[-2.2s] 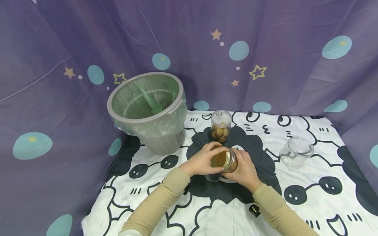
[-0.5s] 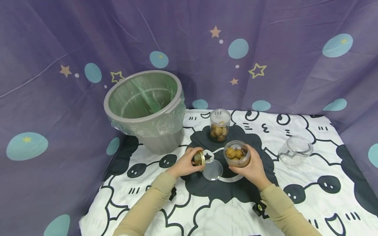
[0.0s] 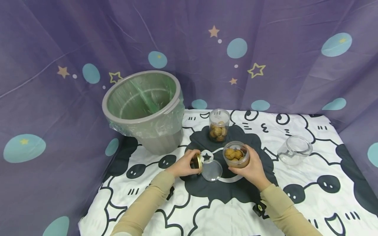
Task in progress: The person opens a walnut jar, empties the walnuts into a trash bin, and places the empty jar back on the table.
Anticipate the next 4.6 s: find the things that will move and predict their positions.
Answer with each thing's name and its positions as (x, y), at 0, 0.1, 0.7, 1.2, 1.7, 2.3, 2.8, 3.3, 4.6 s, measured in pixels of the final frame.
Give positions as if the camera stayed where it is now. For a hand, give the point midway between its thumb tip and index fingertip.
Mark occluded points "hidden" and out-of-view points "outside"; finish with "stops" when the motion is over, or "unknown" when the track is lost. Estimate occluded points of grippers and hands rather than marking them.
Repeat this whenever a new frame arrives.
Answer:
gold metal jar lid: (198, 163) (196, 163) (190, 165) (192, 168) stops
left hand: (197, 161) (195, 162) (188, 164) (188, 169) (188, 170) (189, 168) (189, 162) (192, 156) (150, 116)

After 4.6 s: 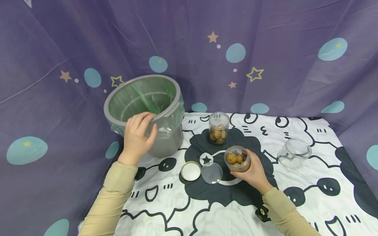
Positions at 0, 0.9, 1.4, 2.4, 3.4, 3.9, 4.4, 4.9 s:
clear plastic walnut jar: (237, 159) (236, 159) (233, 153) (209, 117) (173, 95) (169, 100) (163, 100) (160, 102)
left hand: (150, 119) (140, 119) stops
right hand: (233, 161) (231, 160) (228, 155) (205, 118) (171, 95) (164, 98) (160, 96) (156, 93)

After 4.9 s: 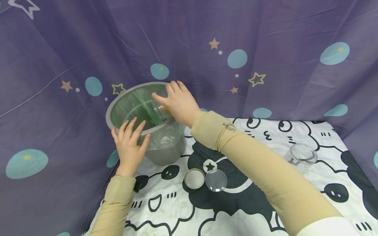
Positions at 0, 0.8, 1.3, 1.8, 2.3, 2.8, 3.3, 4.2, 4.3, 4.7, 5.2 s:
clear plastic walnut jar: (162, 109) (160, 111) (159, 110) (159, 110) (171, 102) (179, 102) (195, 110) (207, 141) (211, 144) (221, 150) (231, 151)
right hand: (158, 100) (155, 101) (155, 101) (154, 103) (167, 99) (178, 102) (191, 112) (205, 141) (207, 144) (218, 151) (228, 153)

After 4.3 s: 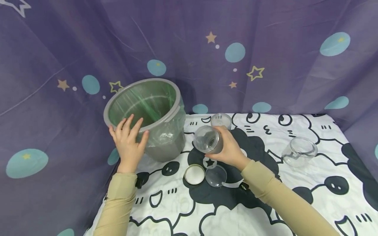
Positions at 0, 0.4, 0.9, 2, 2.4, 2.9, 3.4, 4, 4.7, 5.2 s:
clear plastic walnut jar: (209, 140) (219, 146) (229, 147) (244, 148) (248, 145) (249, 142) (248, 141) (247, 141) (249, 141) (254, 144)
right hand: (205, 141) (216, 147) (226, 149) (241, 150) (246, 146) (247, 142) (246, 141) (245, 141) (247, 142) (252, 145)

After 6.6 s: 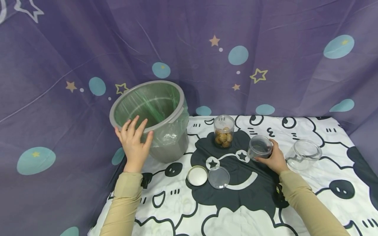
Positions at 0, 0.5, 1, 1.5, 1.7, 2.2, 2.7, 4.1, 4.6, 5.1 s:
right hand: (259, 149) (259, 148) (258, 145) (250, 147) (247, 148) (233, 151) (225, 149) (226, 133) (222, 132) (220, 130)

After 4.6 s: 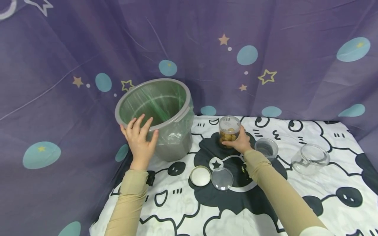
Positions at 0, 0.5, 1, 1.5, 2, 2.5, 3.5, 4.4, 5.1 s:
clear walnut jar with transparent lid: (229, 132) (229, 131) (229, 131) (228, 133) (228, 133) (229, 134) (245, 148) (238, 152) (232, 158)
right hand: (226, 132) (225, 130) (225, 132) (224, 133) (224, 131) (226, 133) (242, 150) (237, 154) (228, 158)

